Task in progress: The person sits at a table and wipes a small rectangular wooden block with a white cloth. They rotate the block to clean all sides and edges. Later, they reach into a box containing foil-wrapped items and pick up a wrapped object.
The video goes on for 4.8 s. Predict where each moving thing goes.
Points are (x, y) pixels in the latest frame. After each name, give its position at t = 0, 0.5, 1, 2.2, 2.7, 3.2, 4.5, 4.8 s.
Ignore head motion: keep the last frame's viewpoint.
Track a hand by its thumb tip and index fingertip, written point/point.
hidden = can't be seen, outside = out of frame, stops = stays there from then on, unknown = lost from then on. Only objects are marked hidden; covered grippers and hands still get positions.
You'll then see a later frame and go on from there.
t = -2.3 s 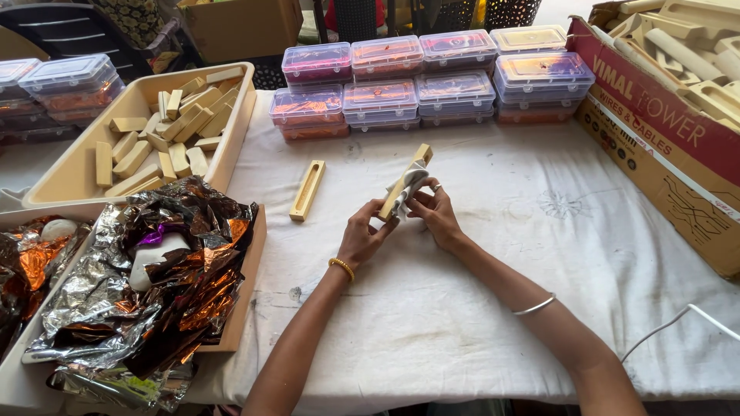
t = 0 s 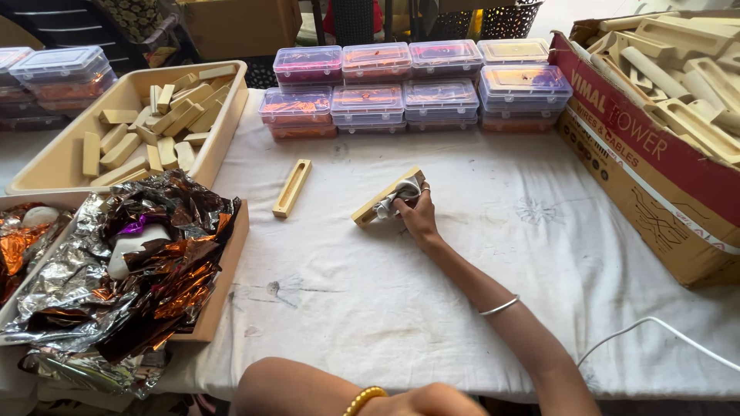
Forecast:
slotted wooden block: (387, 195) (389, 195) (389, 197) (402, 191) (408, 191) (410, 185) (406, 189) (406, 192)
white cloth: (398, 198) (398, 198) (398, 199) (430, 190) (422, 196) (402, 206) (411, 202) (439, 188)
right hand: (394, 200)/(414, 180) (395, 200)/(413, 180) (397, 201)/(413, 185) (421, 190)/(430, 181) (414, 199)/(414, 193) (403, 209)/(401, 206) (406, 202)/(402, 204) (429, 190)/(421, 191)

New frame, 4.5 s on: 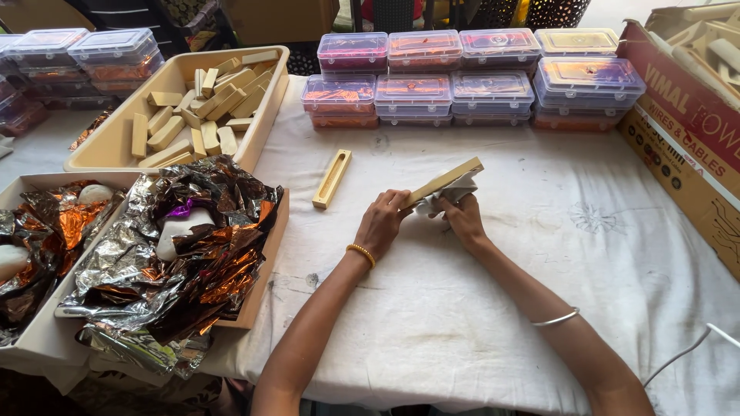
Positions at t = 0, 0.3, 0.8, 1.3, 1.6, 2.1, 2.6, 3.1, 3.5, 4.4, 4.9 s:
white cloth: (446, 196) (476, 183) (477, 187) (441, 199) (480, 185) (448, 197) (442, 199) (441, 198) (461, 186) (477, 182) (472, 185)
right hand: (441, 196)/(436, 197) (466, 184)/(457, 185) (465, 186)/(460, 188) (434, 200)/(435, 208) (469, 184)/(465, 186) (443, 194)/(441, 199) (433, 200)/(432, 202) (432, 201)/(434, 200) (447, 195)/(444, 193) (461, 187)/(455, 184) (458, 187)/(453, 186)

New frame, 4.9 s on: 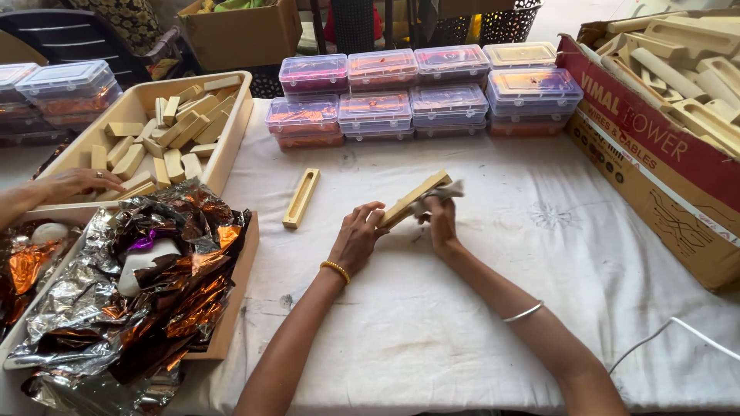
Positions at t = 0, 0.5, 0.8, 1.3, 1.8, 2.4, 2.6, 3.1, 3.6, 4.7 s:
slotted wooden block: (414, 200) (411, 189) (413, 201) (413, 194) (413, 196) (408, 188) (377, 209) (376, 217) (374, 217) (365, 211)
white cloth: (439, 195) (407, 210) (445, 192) (408, 214) (410, 214) (406, 215) (396, 214) (397, 214) (382, 210) (374, 201)
left hand: (387, 228)/(384, 213) (391, 231)/(384, 215) (390, 234)/(384, 218) (385, 227)/(381, 214) (383, 226)/(379, 214) (390, 232)/(372, 201) (383, 221)/(350, 183) (380, 219)/(366, 203) (377, 217)/(366, 192) (384, 222)/(353, 183)
right hand: (426, 198)/(422, 197) (402, 216)/(398, 215) (430, 194)/(425, 196) (403, 214)/(402, 204) (413, 207)/(409, 205) (397, 216)/(396, 205) (395, 226)/(399, 209) (388, 225)/(389, 206) (385, 219)/(387, 197) (386, 211)/(376, 183)

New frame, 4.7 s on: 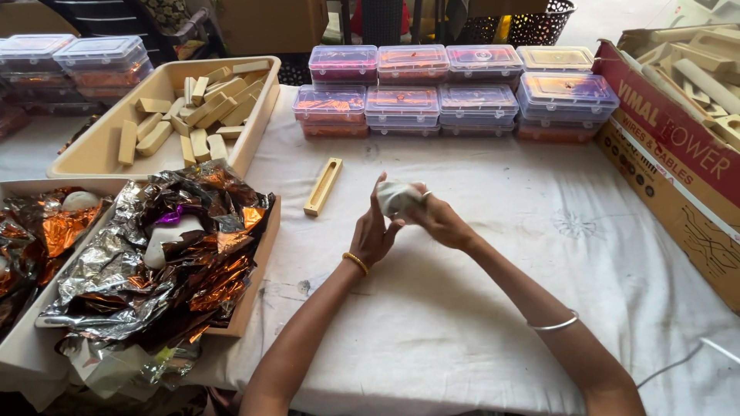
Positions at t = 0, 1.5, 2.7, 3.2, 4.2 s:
slotted wooden block: (388, 208) (391, 207) (421, 204) (425, 206) (426, 213)
white cloth: (398, 199) (404, 204) (447, 166) (445, 177) (454, 186)
left hand: (407, 221)/(379, 179) (399, 211)/(391, 188) (408, 221)/(416, 211) (402, 219)/(405, 205) (405, 222)/(407, 200)
right hand: (410, 210)/(401, 181) (417, 211)/(409, 192) (456, 176)/(451, 168) (456, 176)/(453, 172) (455, 188)/(463, 181)

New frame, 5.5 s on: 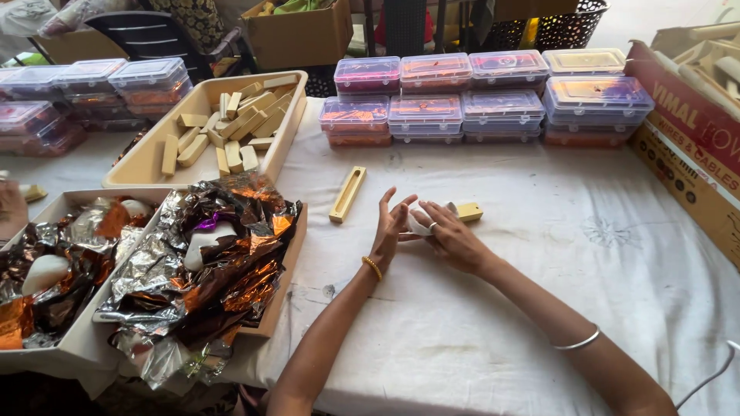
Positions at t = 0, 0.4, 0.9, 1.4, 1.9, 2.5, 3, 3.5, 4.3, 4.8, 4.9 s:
white cloth: (422, 222) (469, 210) (469, 210) (432, 212) (474, 211) (449, 214) (429, 219) (462, 213) (470, 209) (456, 219) (461, 217)
left hand: (405, 208)/(394, 187) (409, 209)/(400, 194) (412, 210)/(413, 197) (420, 216)/(426, 206) (417, 210)/(418, 199) (416, 212)/(422, 205) (415, 206)/(424, 212) (432, 227)/(424, 191) (429, 223)/(428, 192) (419, 217)/(421, 197) (422, 220)/(418, 197)
right hand: (424, 236)/(412, 209) (475, 216)/(468, 195) (473, 214)/(468, 193) (441, 224)/(435, 201) (476, 213)/(475, 199) (452, 218)/(444, 198) (431, 226)/(424, 203) (470, 207)/(469, 204) (477, 198)/(476, 200) (453, 213)/(454, 202) (460, 208)/(463, 199)

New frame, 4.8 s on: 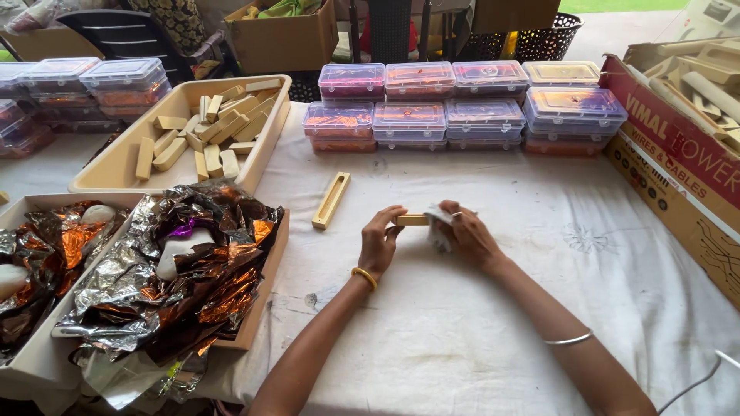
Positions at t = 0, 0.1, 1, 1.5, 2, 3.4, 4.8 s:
slotted wooden block: (425, 220) (424, 218) (441, 217) (441, 222) (442, 219) (430, 226) (408, 219)
white cloth: (441, 225) (446, 224) (422, 222) (453, 222) (469, 215) (439, 189) (506, 210)
left hand: (404, 224)/(406, 204) (407, 227)/(403, 204) (414, 233)/(405, 196) (416, 231)/(420, 209) (416, 229)/(416, 207) (433, 242)/(425, 224) (394, 222)/(373, 192)
right hand: (438, 219)/(439, 209) (444, 215)/(447, 206) (429, 225)/(423, 205) (454, 223)/(449, 209) (467, 220)/(463, 200) (437, 198)/(446, 184) (428, 236)/(431, 214)

